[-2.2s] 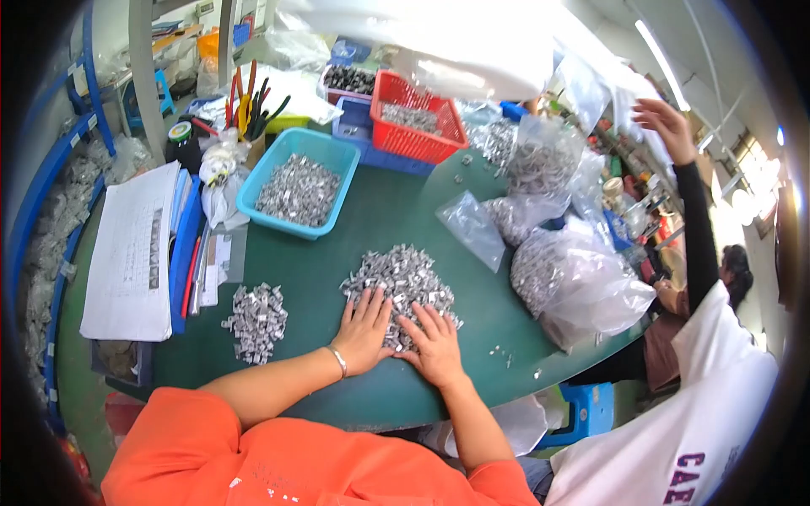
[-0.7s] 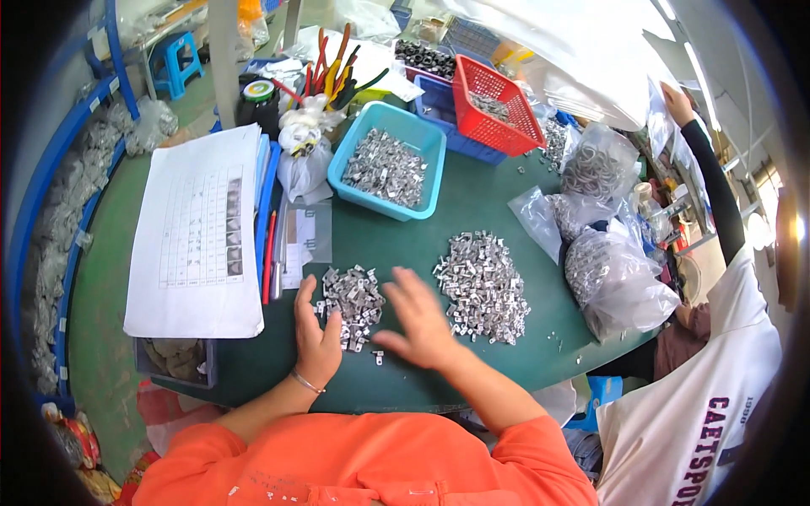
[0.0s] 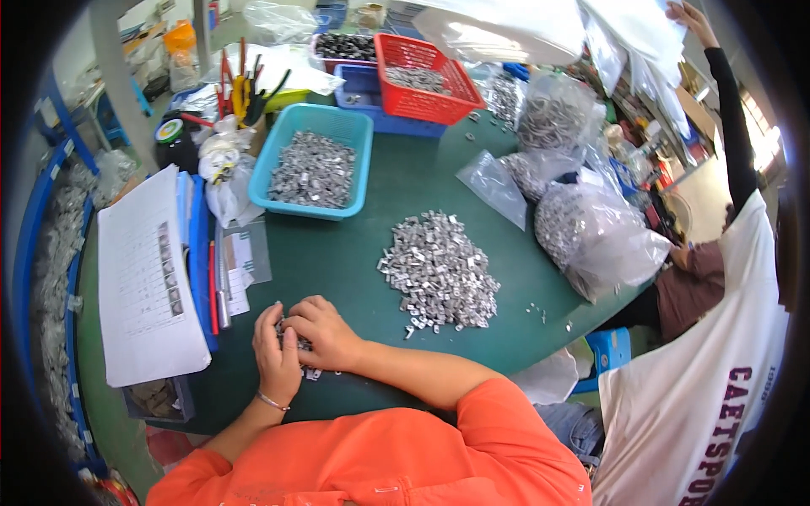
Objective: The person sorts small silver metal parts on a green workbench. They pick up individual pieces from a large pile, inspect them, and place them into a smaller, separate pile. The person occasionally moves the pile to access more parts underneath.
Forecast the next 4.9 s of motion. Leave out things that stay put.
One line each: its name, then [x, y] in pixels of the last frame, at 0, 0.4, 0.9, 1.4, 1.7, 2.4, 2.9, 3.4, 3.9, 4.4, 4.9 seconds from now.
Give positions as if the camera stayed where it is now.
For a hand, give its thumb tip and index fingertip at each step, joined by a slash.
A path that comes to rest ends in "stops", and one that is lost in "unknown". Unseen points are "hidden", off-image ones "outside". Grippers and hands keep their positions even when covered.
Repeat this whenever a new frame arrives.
first handful of silver metal brackets: [294, 335] [288, 332] [282, 332] [304, 319] [341, 299] [326, 302] [320, 317] [304, 338] stops
second handful of silver metal brackets: [308, 363] [297, 357] [297, 361] [315, 355] [269, 325] stops
left hand: [288, 330]/[279, 309] [276, 329]/[273, 309] [274, 327]/[272, 308] [285, 326]/[281, 306] [264, 327]/[273, 304] [282, 312]/[299, 295] [286, 313]/[302, 297] [284, 316]/[296, 301] [278, 317]/[290, 306] [269, 315]/[287, 300] [268, 315]/[288, 297]
right hand: [291, 344]/[285, 327] [291, 359]/[286, 333] [290, 350]/[287, 332] [301, 307]/[302, 297] [337, 267]/[322, 271] [324, 263]/[307, 274] [301, 276]/[298, 271] [314, 285]/[305, 270] [312, 304]/[299, 319] [374, 276]/[356, 285] [390, 288]/[375, 298]

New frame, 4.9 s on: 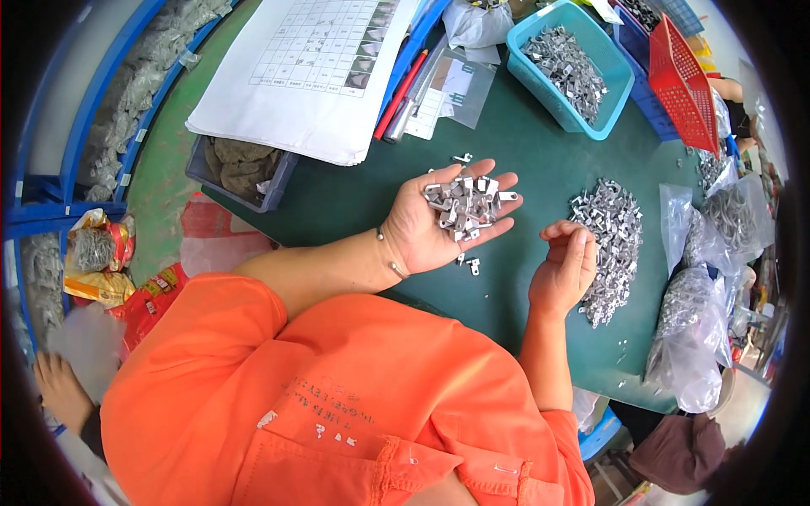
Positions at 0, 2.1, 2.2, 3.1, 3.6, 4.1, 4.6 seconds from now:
first handful of silver metal brackets: [466, 206] [225, 259] [226, 258] [225, 253] [241, 246] hidden hidden
left hand: [457, 161]/[492, 160] [210, 249]/[215, 241] [211, 249]/[216, 240] [211, 246]/[217, 234] [221, 248]/[224, 243] [277, 268]/[276, 276] [466, 202]/[454, 154]
right hand: [583, 232]/[562, 229] [540, 249]/[528, 251] [540, 249]/[529, 251] [542, 250]/[530, 254] [539, 253]/[527, 257] [477, 273]/[514, 228] [440, 204]/[447, 166]

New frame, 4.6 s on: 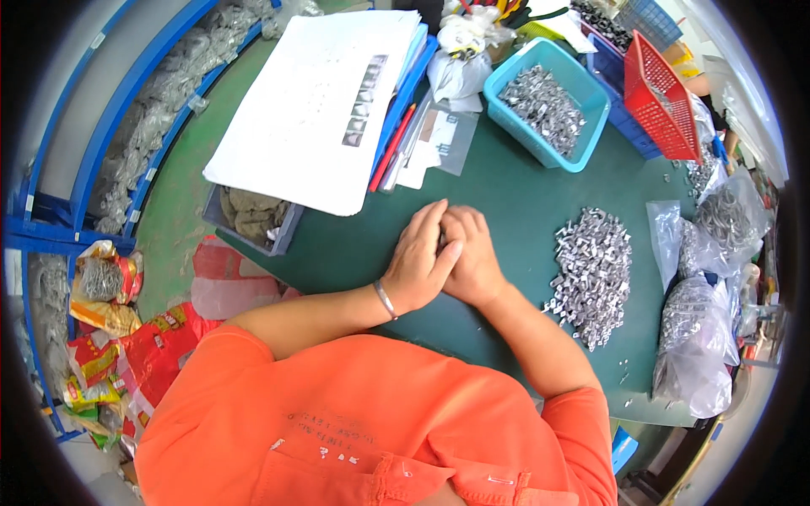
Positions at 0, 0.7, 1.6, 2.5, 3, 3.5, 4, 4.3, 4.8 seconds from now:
second handful of silver metal brackets: [442, 238] [425, 232] [394, 244] [354, 277] [221, 295] [219, 293] [219, 297] hidden hidden
left hand: [455, 244]/[443, 200] [416, 193]/[445, 189] [378, 209]/[402, 202] [345, 241]/[362, 246] [206, 287]/[209, 279] [213, 286]/[211, 280] [212, 288]/[210, 282] [203, 280]/[206, 276] [222, 293]/[226, 291]
right hand: [433, 247]/[437, 212] [435, 215]/[432, 212] [470, 242]/[485, 261] [543, 241]/[535, 261] [562, 248]/[550, 266] [589, 267]/[574, 284] [598, 310]/[588, 320] [606, 420]/[593, 424] [489, 467]/[478, 454]

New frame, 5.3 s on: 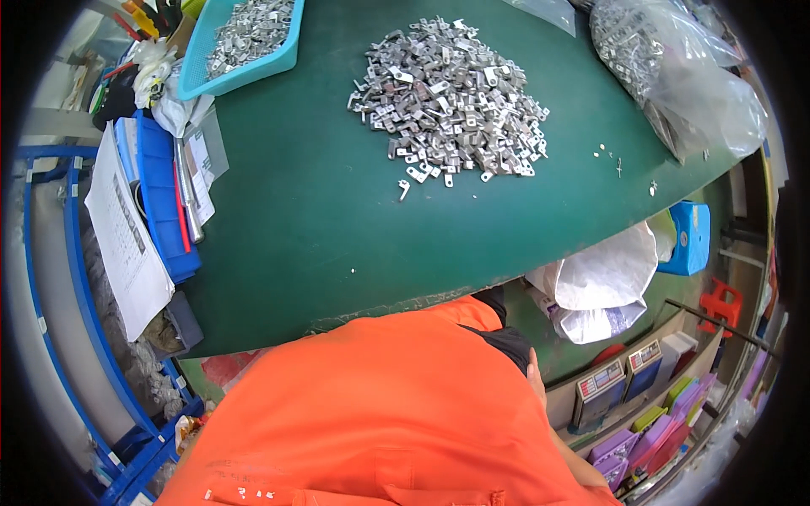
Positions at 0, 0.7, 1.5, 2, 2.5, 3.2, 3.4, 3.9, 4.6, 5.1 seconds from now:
small silver L-shaped bracket: hidden hidden hidden [491, 192] [459, 220] [453, 233] [452, 245] [468, 206] [432, 242] [431, 256]
left hand: [264, 401]/[267, 396] [471, 211]/[506, 175] [473, 115]/[478, 100] [433, 198]/[436, 184] [452, 226]/[461, 212] [451, 232]/[459, 217] [441, 242]/[448, 234] [419, 246]/[417, 227] [415, 221]/[415, 210] [381, 231]/[375, 207]
right hand: [528, 357]/[523, 341] [533, 348]/[529, 332] [501, 173]/[492, 153] [500, 204]/[501, 187] [472, 225]/[480, 209] [472, 240]/[477, 228] [471, 243]/[470, 238] [481, 205]/[481, 191] [460, 248]/[457, 242] [468, 201]/[467, 191]

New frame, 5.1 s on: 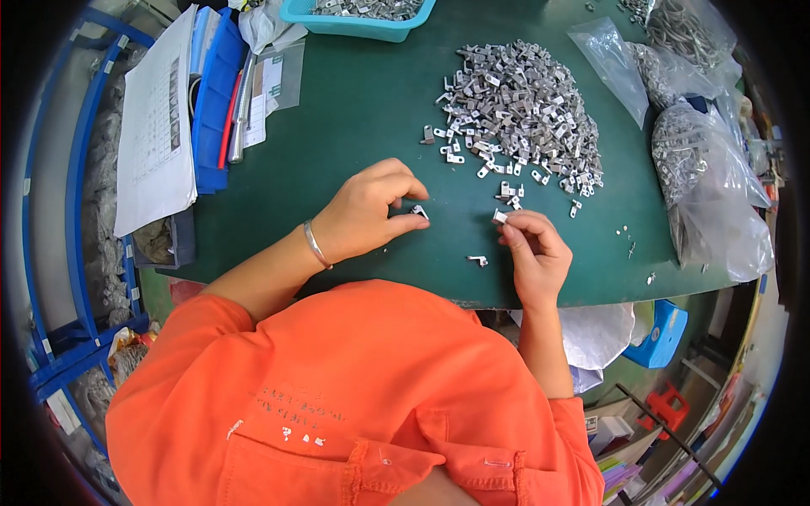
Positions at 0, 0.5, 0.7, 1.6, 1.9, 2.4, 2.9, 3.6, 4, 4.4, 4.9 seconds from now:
small silver L-shaped bracket: [419, 213] hidden hidden hidden hidden [406, 184] stops
small silver L-shaped bracket: [500, 218] [484, 245] [480, 248] [471, 257] stops
small silver L-shaped bracket: hidden hidden [516, 204] [502, 226] [498, 238] [484, 248] stops
small silver L-shaped bracket: hidden hidden hidden [504, 190] [504, 190] [504, 190] [499, 212] [488, 233] [491, 235] [491, 243] [491, 243]
small silver L-shaped bracket: hidden hidden hidden hidden hidden hidden [512, 190] [512, 190] [512, 190] [511, 195] [494, 223]
left hand: [422, 225]/[426, 202] [476, 242]/[481, 234] [474, 238]/[480, 231] [478, 248]/[486, 223] [482, 244]/[491, 226] [467, 255]/[475, 252] [476, 226]/[483, 215] [474, 240]/[487, 217] [446, 221]/[456, 205] [418, 202]/[426, 194] [480, 237]/[482, 223]
right hand: [505, 228]/[508, 220] [493, 251]/[498, 244] [493, 257]/[496, 251] [511, 231]/[518, 229] [499, 245]/[510, 241] [503, 243]/[504, 238] [496, 225]/[506, 216] [490, 242]/[499, 234] [499, 248]/[498, 241] [516, 199]/[520, 189] [501, 230]/[509, 218]

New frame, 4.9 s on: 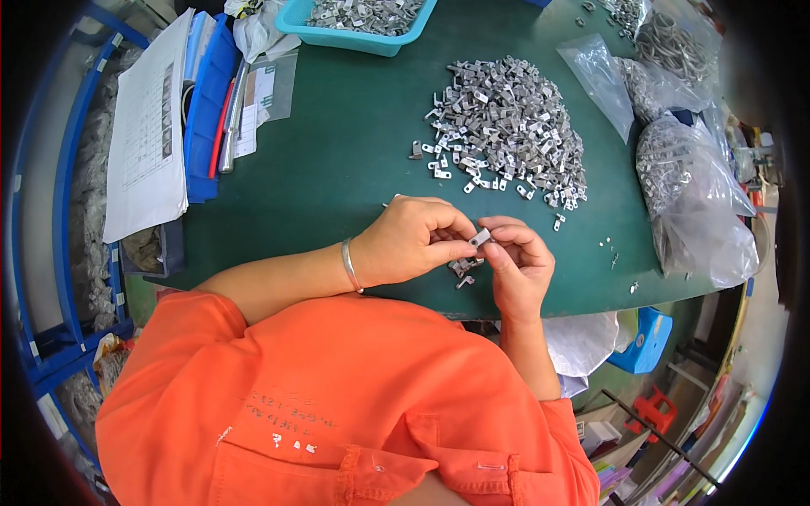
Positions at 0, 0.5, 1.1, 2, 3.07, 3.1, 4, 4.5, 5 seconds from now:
small silver L-shaped bracket: [480, 238] [456, 254] [449, 260] stops
small silver L-shaped bracket: hidden [490, 184] [475, 235] [454, 251] stops
small silver L-shaped bracket: hidden hidden [470, 185] [469, 199] [403, 200] [395, 204] hidden hidden hidden
small silver L-shaped bracket: hidden hidden hidden hidden [474, 165] [473, 164] [461, 226] [464, 222] hidden
small silver L-shaped bracket: hidden hidden hidden hidden hidden hidden [473, 172] [473, 175] [479, 211]
left hand: [466, 251]/[467, 237] [436, 261]/[451, 260] [464, 242]/[466, 223] [449, 238]/[453, 225] [400, 211]/[404, 207] [392, 208]/[395, 205] [442, 239]/[451, 228] [375, 217]/[378, 211] [463, 209]/[470, 198]
right hand: [487, 244]/[494, 233] [496, 195]/[499, 184] [476, 245]/[488, 224] [478, 203]/[481, 196] [479, 193]/[480, 182] [480, 182]/[481, 171] [473, 231]/[473, 226] [482, 174]/[485, 168] [495, 208]/[481, 204]

